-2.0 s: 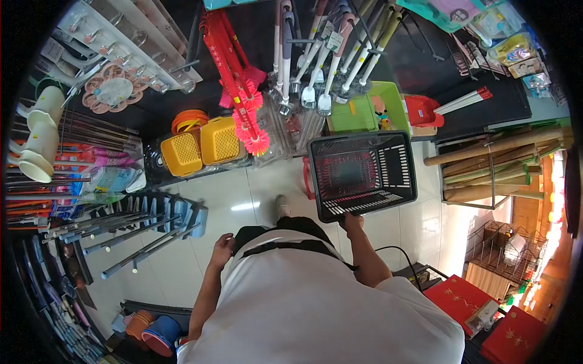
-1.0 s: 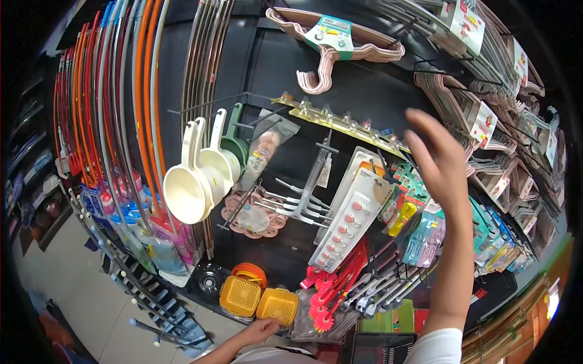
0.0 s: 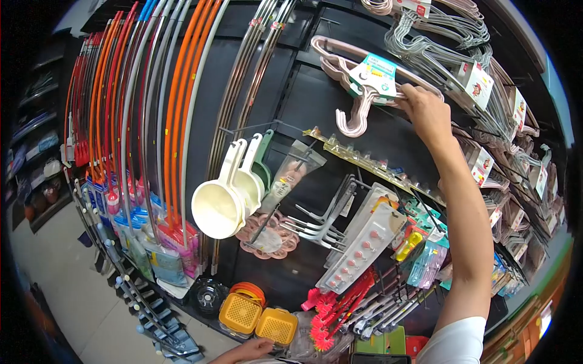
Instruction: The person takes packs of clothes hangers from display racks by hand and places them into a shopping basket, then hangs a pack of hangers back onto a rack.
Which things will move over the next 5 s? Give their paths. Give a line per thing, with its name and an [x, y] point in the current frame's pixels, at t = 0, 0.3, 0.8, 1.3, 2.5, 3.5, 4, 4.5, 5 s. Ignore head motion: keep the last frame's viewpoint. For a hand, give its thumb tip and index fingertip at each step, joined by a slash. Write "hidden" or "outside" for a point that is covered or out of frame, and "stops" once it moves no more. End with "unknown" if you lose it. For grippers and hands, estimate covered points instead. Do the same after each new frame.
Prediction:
pack of pink clothes hangers with teal label: [374, 77] [398, 61] [332, 258] [317, 341] outside outside outside outside outside
left hand: [271, 347]/[274, 345] [276, 344]/[279, 341] [284, 299]/[308, 261] [328, 330]/[341, 312] outside/[336, 356] outside/[383, 356] outside outside outside
right hand: [401, 100]/[408, 95] [429, 102]/[434, 96] [377, 310]/[361, 315] [360, 362]/outside outside outside outside outside outside

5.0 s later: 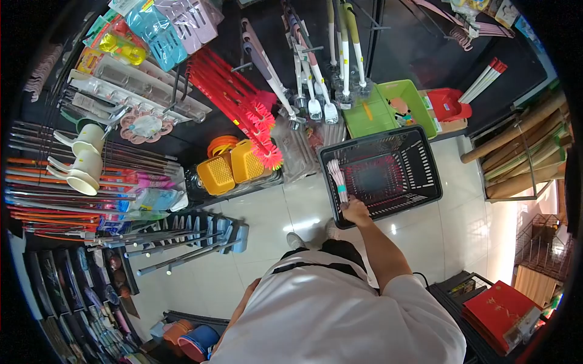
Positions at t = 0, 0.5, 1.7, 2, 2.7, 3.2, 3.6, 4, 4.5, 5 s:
left hand: [268, 279]/[267, 272] [273, 329]/[275, 322] [248, 335]/[253, 329] [231, 319]/[230, 315] [185, 311]/[190, 306] [189, 258]/[198, 251] [205, 240]/[213, 235] [204, 231]/[210, 227] [191, 236]/[197, 233] [77, 264]/[74, 228]
right hand: [342, 205]/[351, 195] [350, 200]/[349, 197] [332, 270]/[338, 265] [290, 279]/[300, 272] [157, 263]/[162, 257] unknown

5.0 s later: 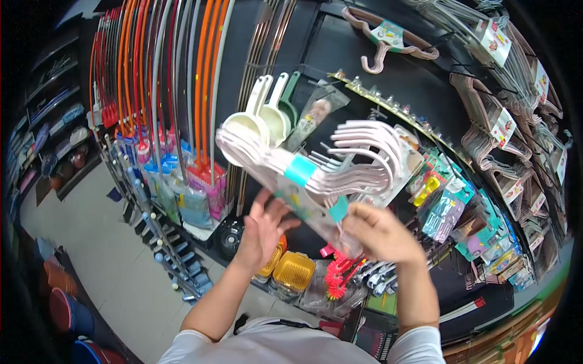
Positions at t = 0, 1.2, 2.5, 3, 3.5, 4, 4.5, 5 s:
pack of pink clothes hangers with teal label: [310, 193] [342, 308] [362, 335] stops
left hand: [248, 220]/[276, 188] [328, 287]/[339, 285] [325, 346]/[321, 346] [321, 345]/[317, 345] [316, 345]/[315, 346] [306, 344]/[305, 344] [295, 318]/[296, 316] [283, 303]/[285, 302]
right hand: [347, 216]/[340, 229] [356, 332]/[359, 319] [360, 343]/[360, 342] [357, 345]/[356, 346] [356, 345]/[355, 349] [368, 341]/[366, 344] [417, 297]/[410, 299] [434, 100]/[436, 86]

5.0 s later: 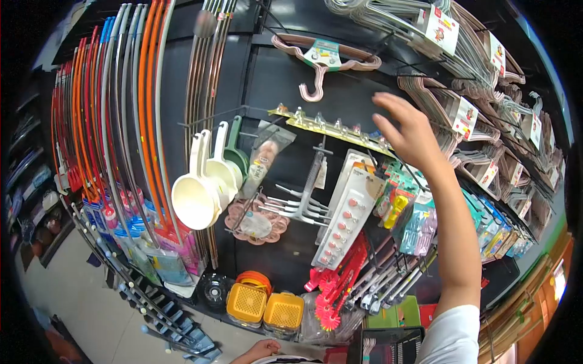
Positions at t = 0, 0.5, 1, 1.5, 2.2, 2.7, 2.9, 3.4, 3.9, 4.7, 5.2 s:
pack of pink clothes hangers with teal label: [323, 55] [324, 54] [316, 43] [314, 44] [251, 288] [282, 327] [299, 335] [365, 354] [407, 353] [373, 356] [375, 356]
left hand: [278, 349]/[280, 347] [268, 327]/[270, 327] [263, 326]/[265, 326] [252, 290]/[259, 286] [211, 269]/[228, 262] [253, 312]/[267, 309] [273, 319]/[284, 321] [345, 344]/[349, 346] [366, 362]/[365, 362] outside outside
right hand: [382, 120]/[381, 102] [347, 72]/[346, 62] [344, 60]/[348, 53] [355, 85]/[366, 79] [285, 306]/[279, 307] [303, 353]/[304, 345] [317, 359]/[319, 351] outside outside outside outside

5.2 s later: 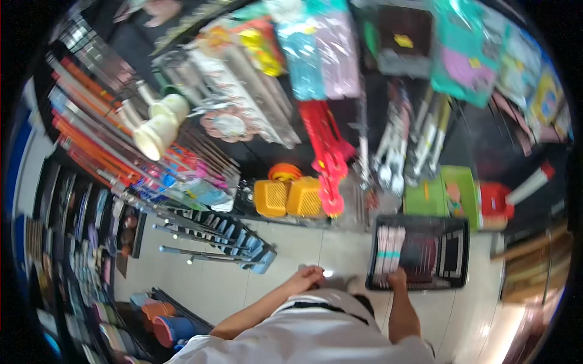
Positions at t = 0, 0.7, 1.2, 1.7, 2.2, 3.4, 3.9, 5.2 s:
pack of pink clothes hangers with teal label: outside outside outside outside [133, 1] [113, 188] [157, 212] [311, 271]
left hand: [321, 275]/[324, 273] [292, 252]/[299, 252] [258, 237]/[266, 237] [239, 216]/[247, 218] [237, 209]/[245, 210] [100, 203]/[107, 175] [136, 206]/[137, 197] [285, 254]/[298, 253]
right hand: [389, 272]/[391, 269] [367, 243]/[368, 243] [119, 100]/[124, 89] outside outside [110, 204]/[123, 204] [169, 218]/[180, 224] [336, 295]/[341, 277]

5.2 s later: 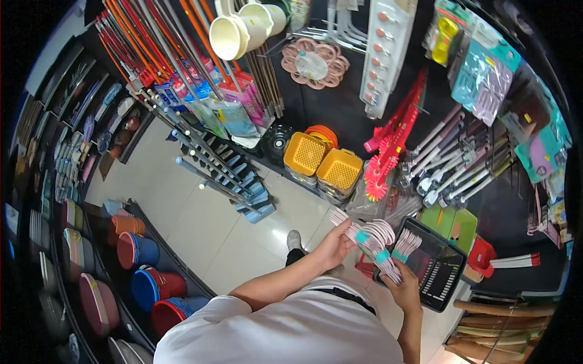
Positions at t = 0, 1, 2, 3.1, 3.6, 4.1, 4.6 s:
pack of pink clothes hangers with teal label: [372, 246] [431, 270] [409, 261] [411, 262] [407, 247] stops
left hand: [348, 219]/[358, 223] [379, 252]/[377, 251] [363, 254]/[362, 256] [356, 255]/[360, 251] [326, 225]/[331, 222] [291, 197]/[297, 194] [285, 167]/[290, 162]
right hand: [384, 277]/[395, 261] [424, 284]/[425, 290] [398, 271]/[404, 275] [409, 272]/[413, 276] [404, 251]/[403, 252] [358, 58]/[357, 59] unknown

